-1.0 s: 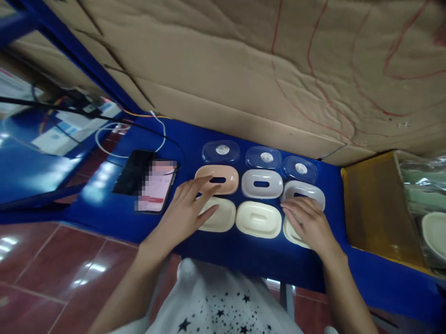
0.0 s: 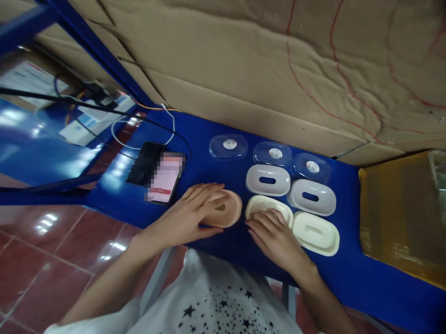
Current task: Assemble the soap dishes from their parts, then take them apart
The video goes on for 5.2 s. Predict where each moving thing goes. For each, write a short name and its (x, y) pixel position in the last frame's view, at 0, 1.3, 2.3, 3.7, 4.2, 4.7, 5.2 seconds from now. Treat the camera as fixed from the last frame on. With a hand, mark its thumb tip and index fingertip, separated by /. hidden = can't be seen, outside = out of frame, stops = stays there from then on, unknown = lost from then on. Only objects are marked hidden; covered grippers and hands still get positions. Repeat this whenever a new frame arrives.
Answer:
peach slotted soap dish tray: (220, 208) (215, 211) (220, 215) (219, 213) (225, 212) (231, 204) (226, 194)
clear lid with sticker: (229, 147) (231, 146) (220, 212) (219, 211) (225, 211) (231, 203) (225, 192)
left hand: (219, 224)/(229, 202) (233, 161)/(235, 135) (223, 230)/(228, 200) (210, 230)/(214, 206) (225, 228)/(230, 205) (229, 219)/(235, 197) (225, 209)/(228, 181)
right hand: (252, 230)/(245, 225) (256, 227)/(244, 223) (232, 233)/(225, 217) (235, 233)/(221, 220) (238, 229)/(232, 207) (245, 221)/(240, 198) (246, 220)/(243, 196)

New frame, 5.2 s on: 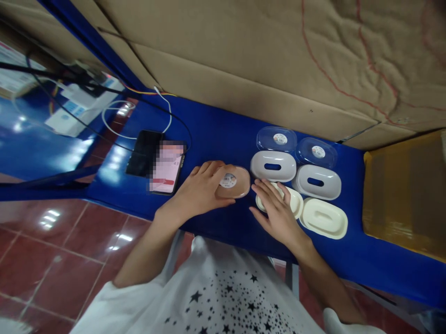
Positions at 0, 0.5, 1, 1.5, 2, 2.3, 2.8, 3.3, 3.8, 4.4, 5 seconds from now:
peach slotted soap dish tray: (231, 182) (222, 138) stops
lavender slotted soap dish tray: (273, 167) (273, 167) (273, 167) (274, 168) (278, 167) (270, 163) (257, 197) stops
clear lid with sticker: (230, 180) (222, 135) stops
cream soap dish base: (282, 200) (279, 199) (265, 198) (256, 198) (256, 198) (256, 198) hidden hidden hidden hidden hidden
left hand: (230, 197)/(232, 168) (250, 169)/(260, 149) (249, 210)/(253, 203) (250, 187)/(255, 163) (257, 183)/(262, 159) (253, 187)/(257, 163) (232, 214)/(234, 192) (244, 214)/(250, 196) (244, 213)/(253, 196) (239, 209)/(251, 198) (246, 203)/(255, 181)
right hand: (253, 207)/(249, 183) (268, 199)/(263, 184) (275, 192)/(272, 177) (279, 187)/(284, 169) (285, 184)/(297, 167) (281, 188)/(291, 168) (272, 220)/(282, 201) (264, 218)/(268, 198) (261, 217)/(265, 195) (265, 216)/(256, 205) (272, 213)/(272, 191)

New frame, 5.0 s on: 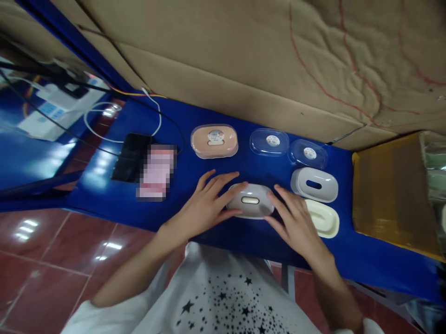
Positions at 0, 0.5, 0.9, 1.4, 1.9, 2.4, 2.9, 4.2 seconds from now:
lavender slotted soap dish tray: (251, 200) (251, 201) (251, 201) (253, 202) (253, 203) (254, 199) (253, 197) (269, 173)
clear lid with sticker: (270, 142) (272, 143) (268, 147) (255, 198) (255, 202) (256, 197) (254, 195) (272, 171)
left hand: (240, 206)/(249, 185) (271, 152)/(280, 129) (265, 159)/(275, 135) (249, 213)/(260, 185) (247, 218)/(258, 195) (247, 218)/(259, 191) (240, 213)/(248, 189) (261, 185)/(270, 166)
right hand: (267, 216)/(266, 193) (274, 199)/(269, 183) (275, 200)/(270, 185) (267, 218)/(268, 188) (263, 218)/(260, 188) (264, 214)/(263, 184) (265, 212)/(260, 188) (281, 192)/(284, 171)

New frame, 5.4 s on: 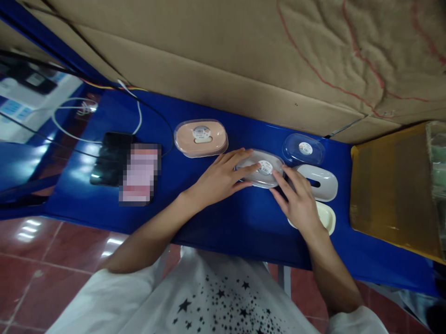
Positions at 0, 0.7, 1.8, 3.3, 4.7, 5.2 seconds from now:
lavender slotted soap dish tray: (261, 169) (262, 168) (258, 170) (247, 132) stops
lavender slotted soap dish tray: (316, 183) (316, 183) (316, 183) (312, 188) (277, 179) (255, 181)
clear lid with sticker: (262, 167) (263, 166) (259, 168) (249, 127) stops
cream soap dish base: (321, 217) (321, 217) (321, 217) (303, 215) (249, 183) (255, 192)
left hand: (249, 182)/(260, 165) (249, 180)/(260, 164) (249, 184)/(255, 159) (274, 233)/(284, 223) (234, 188)/(244, 174) (235, 190)/(243, 170)
right hand: (274, 190)/(274, 169) (273, 189)/(273, 166) (272, 191)/(271, 169) (302, 184)/(295, 180) (276, 196)/(288, 167) (258, 198)/(263, 173)

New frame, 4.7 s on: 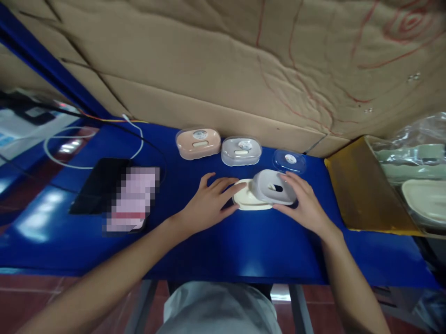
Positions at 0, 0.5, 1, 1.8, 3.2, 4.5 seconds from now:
lavender slotted soap dish tray: (274, 187) (255, 192) (253, 192) (254, 198) (249, 214) (251, 204)
clear lid with sticker: (290, 161) (290, 161) (290, 161) (290, 161) (290, 161) (283, 173)
cream soap dish base: (249, 196) (253, 204) hidden hidden hidden hidden
left hand: (236, 203)/(244, 186) (237, 205)/(243, 183) (236, 205)/(242, 186) (241, 217)/(244, 188) (238, 236)/(245, 198) (237, 219)/(248, 198)
right hand: (276, 205)/(281, 176) (260, 210)/(261, 182) (259, 212)/(258, 184) (258, 218)/(262, 180) (255, 238)/(251, 195) (280, 190)/(284, 170)

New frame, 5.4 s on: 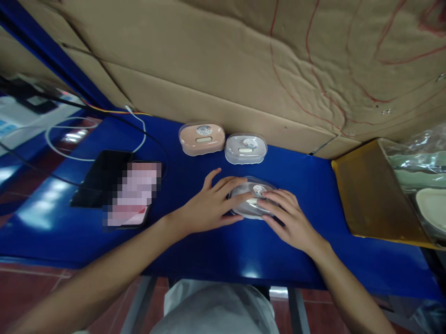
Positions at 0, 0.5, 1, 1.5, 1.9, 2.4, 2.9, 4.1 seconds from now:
peach slotted soap dish tray: (202, 140) (202, 140) (202, 140) (202, 140) (202, 140) (207, 140) (224, 206) (229, 205)
lavender slotted soap dish tray: (252, 200) (251, 199) (251, 199) (254, 195) (281, 178) (292, 173) stops
clear lid with sticker: (203, 134) (203, 134) (203, 134) (203, 134) (203, 134) (205, 134) (224, 202) (206, 156)
clear lid with sticker: (254, 196) (252, 196) (252, 196) (255, 192) (282, 175) (293, 169) stops
left hand: (240, 212)/(254, 195) (242, 213)/(251, 195) (242, 214)/(249, 196) (239, 205)/(250, 193) (234, 194)/(243, 186) (214, 152)/(209, 130) (227, 215)/(229, 187) (241, 215)/(238, 193)
right hand: (266, 217)/(256, 202) (263, 219)/(251, 207) (265, 218)/(249, 209) (266, 214)/(252, 205) (284, 194)/(279, 182) (289, 188)/(290, 171) (266, 212)/(259, 195) (259, 218)/(250, 205)

